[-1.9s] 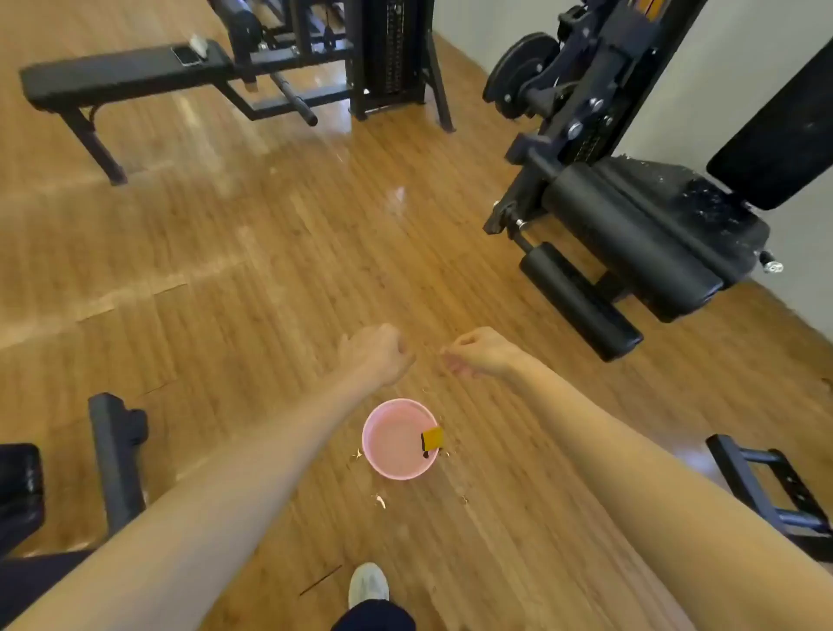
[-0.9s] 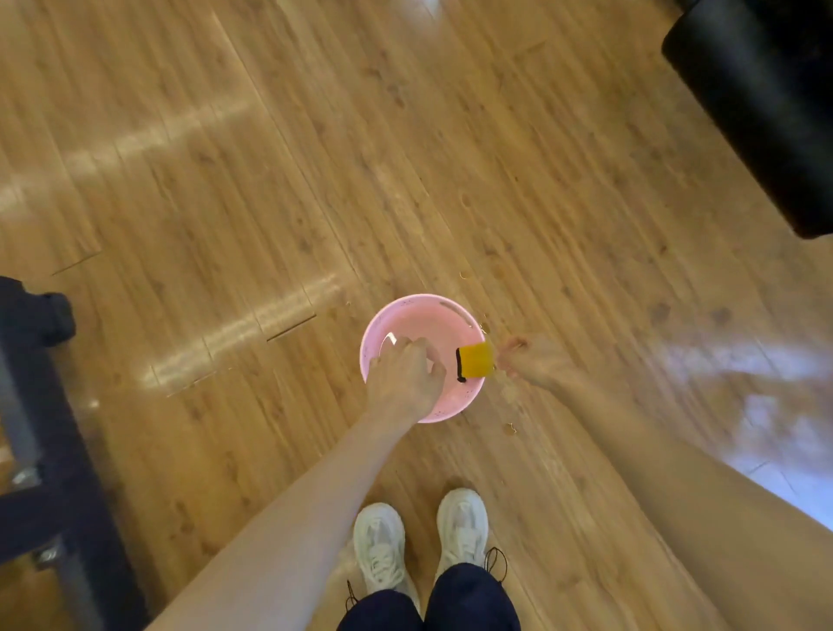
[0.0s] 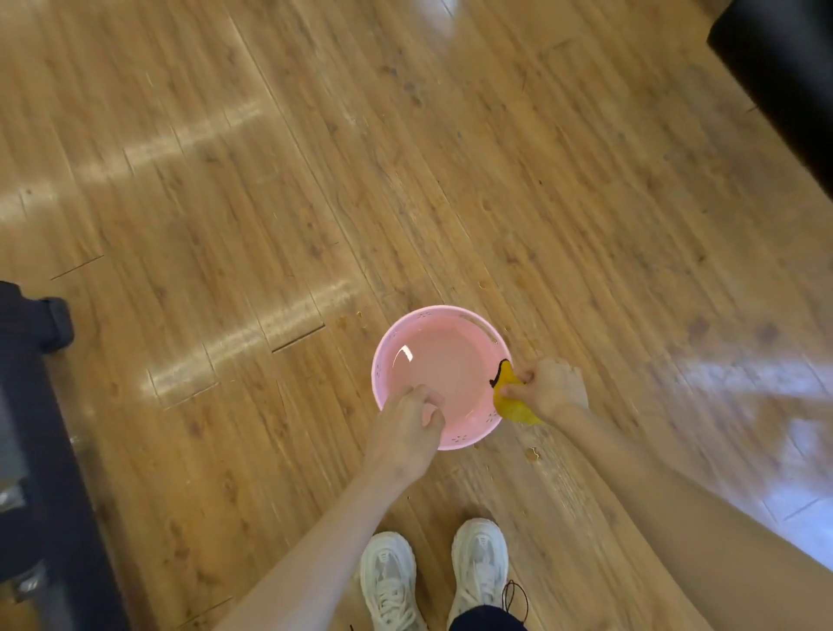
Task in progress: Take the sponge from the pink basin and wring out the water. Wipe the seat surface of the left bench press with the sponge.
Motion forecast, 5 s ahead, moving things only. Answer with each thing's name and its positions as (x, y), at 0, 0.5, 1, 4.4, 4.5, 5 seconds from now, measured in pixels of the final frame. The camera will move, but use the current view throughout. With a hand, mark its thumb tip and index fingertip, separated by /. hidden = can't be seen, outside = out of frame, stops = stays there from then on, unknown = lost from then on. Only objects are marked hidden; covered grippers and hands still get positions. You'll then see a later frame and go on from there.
yellow and black sponge cloth: (510, 396) (511, 498) hidden hidden hidden hidden
left hand: (433, 409)/(443, 394) (451, 483)/(496, 324) unknown
right hand: (503, 387)/(531, 388) (446, 356)/(455, 410) unknown

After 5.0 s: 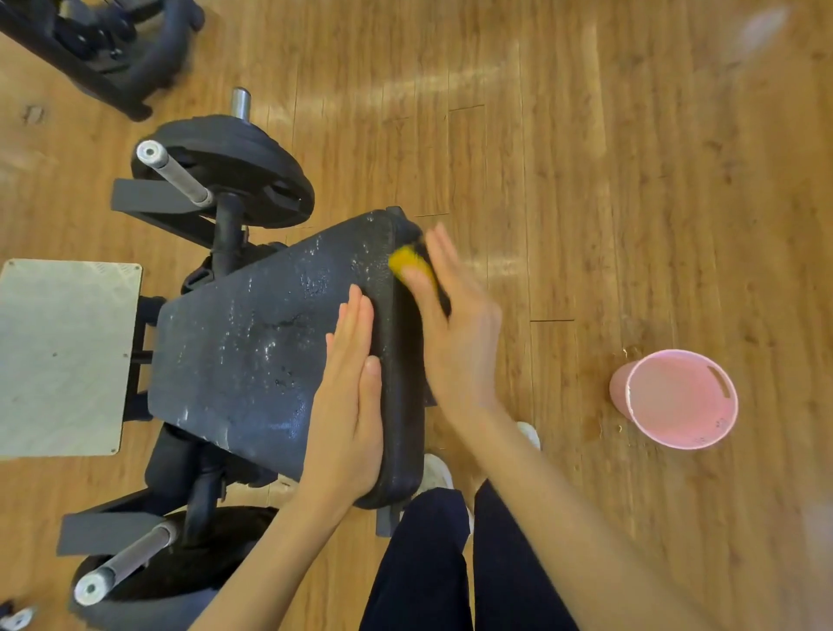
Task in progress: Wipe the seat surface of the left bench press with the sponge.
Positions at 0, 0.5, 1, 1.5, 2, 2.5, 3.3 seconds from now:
yellow and black sponge cloth: (414, 264) (405, 206) (399, 244) (422, 415) (401, 396) (412, 359) (408, 442)
left hand: (370, 356)/(359, 299) (370, 355)/(360, 298) (369, 356)/(358, 299) (350, 381)/(342, 324) (353, 409)/(351, 355) (354, 410)/(355, 355) (349, 415)/(350, 356)
right hand: (410, 271)/(430, 229) (379, 197)/(396, 188) (391, 248)/(411, 210) (392, 417)/(418, 367) (384, 386)/(412, 336) (396, 356)/(427, 314) (394, 446)/(430, 409)

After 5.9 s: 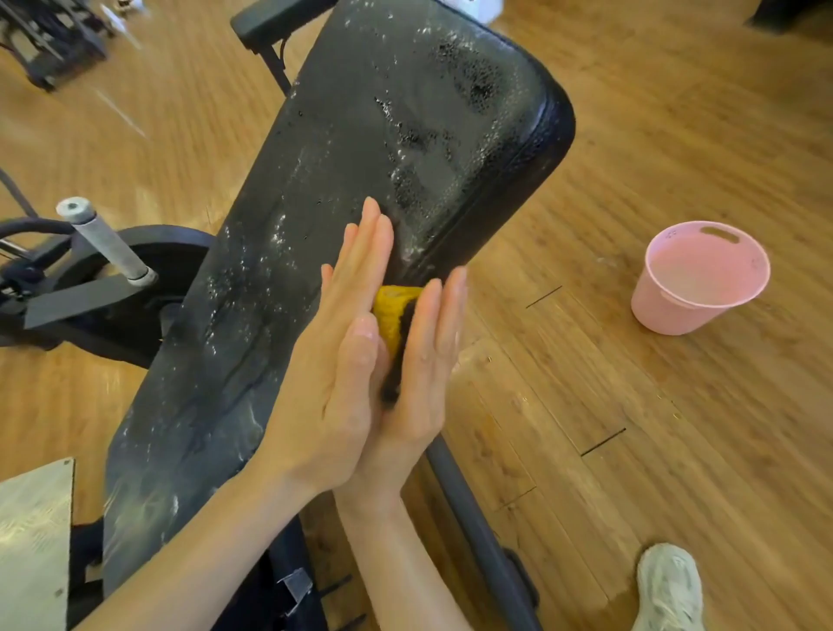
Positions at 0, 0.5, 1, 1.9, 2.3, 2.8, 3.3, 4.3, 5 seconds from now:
yellow and black sponge cloth: hidden hidden (556, 175) (435, 61) (418, 102) (477, 108) (394, 136) (418, 195) (462, 193)

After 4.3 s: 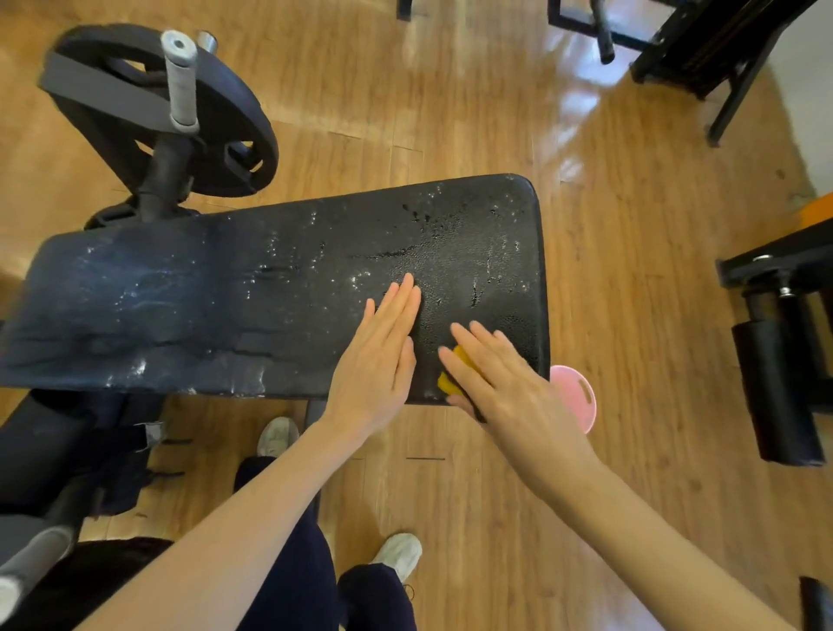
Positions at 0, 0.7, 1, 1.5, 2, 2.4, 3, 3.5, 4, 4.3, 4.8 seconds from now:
yellow and black sponge cloth: (456, 373) (475, 396) (447, 364) (443, 305) (477, 345) (497, 329) (508, 226) (501, 255) (446, 252) (443, 232) (440, 260)
left hand: (407, 334)/(412, 288) (406, 334)/(414, 287) (408, 335)/(415, 290) (409, 334)/(415, 288) (425, 298)/(430, 255) (426, 296)/(431, 253) (426, 298)/(433, 255) (426, 300)/(430, 255) (418, 257)/(411, 216) stops
right hand: (455, 387)/(452, 349) (475, 400)/(472, 354) (449, 363)/(452, 326) (444, 311)/(454, 275) (475, 349)/(493, 311) (487, 331)/(519, 299) (496, 233)/(526, 206) (490, 270)/(494, 232) (447, 265)/(451, 224) (450, 241)/(455, 201) (447, 271)/(449, 230)

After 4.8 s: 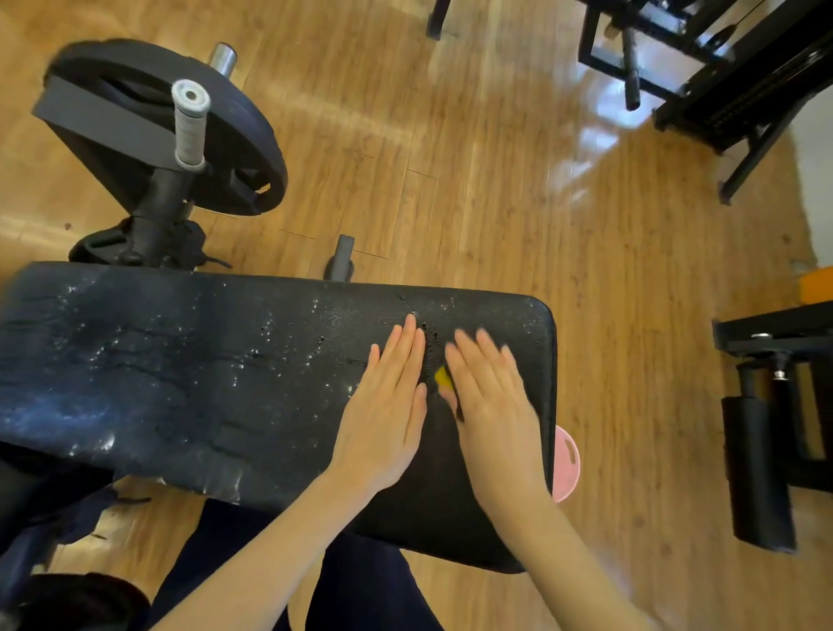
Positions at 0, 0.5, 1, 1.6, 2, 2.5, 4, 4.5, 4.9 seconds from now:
yellow and black sponge cloth: (445, 380) (488, 344) (491, 324) (439, 298) (465, 283) (430, 312) (465, 293) (402, 302) (378, 310)
left hand: (421, 382)/(418, 329) (428, 376)/(421, 323) (439, 346)/(428, 299) (437, 345)/(429, 298) (404, 315)/(390, 272) (397, 319)/(383, 276) (370, 328)/(357, 287) (363, 336)/(352, 293) (336, 346)/(331, 303)
right hand: (451, 392)/(459, 350) (489, 351)/(506, 312) (494, 329)/(511, 289) (440, 304)/(450, 292) (466, 294)/(482, 288) (435, 316)/(443, 292) (464, 297)/(480, 276) (401, 308)/(406, 293) (373, 323)/(380, 303)

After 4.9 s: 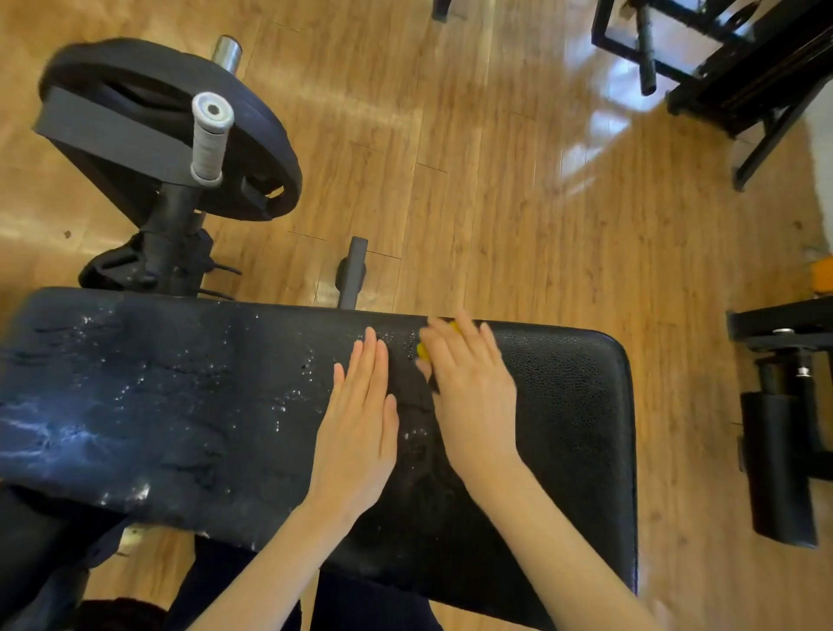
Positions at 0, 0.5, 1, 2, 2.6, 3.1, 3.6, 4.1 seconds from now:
yellow and black sponge cloth: (431, 347) (448, 350) (406, 359) (399, 405) (421, 423) (445, 444) (410, 448) (378, 465)
left hand: (390, 391)/(380, 341) (387, 397)/(374, 347) (389, 395)/(374, 346) (381, 445)/(374, 389) (380, 449)/(375, 388) (370, 465)/(361, 403) (366, 504)/(352, 433) (363, 502)/(352, 432)
right hand: (426, 362)/(432, 339) (443, 363)/(447, 331) (412, 367)/(410, 328) (409, 419)/(402, 371) (426, 437)/(432, 385) (452, 460)/(445, 406) (416, 458)/(410, 408) (387, 476)/(371, 429)

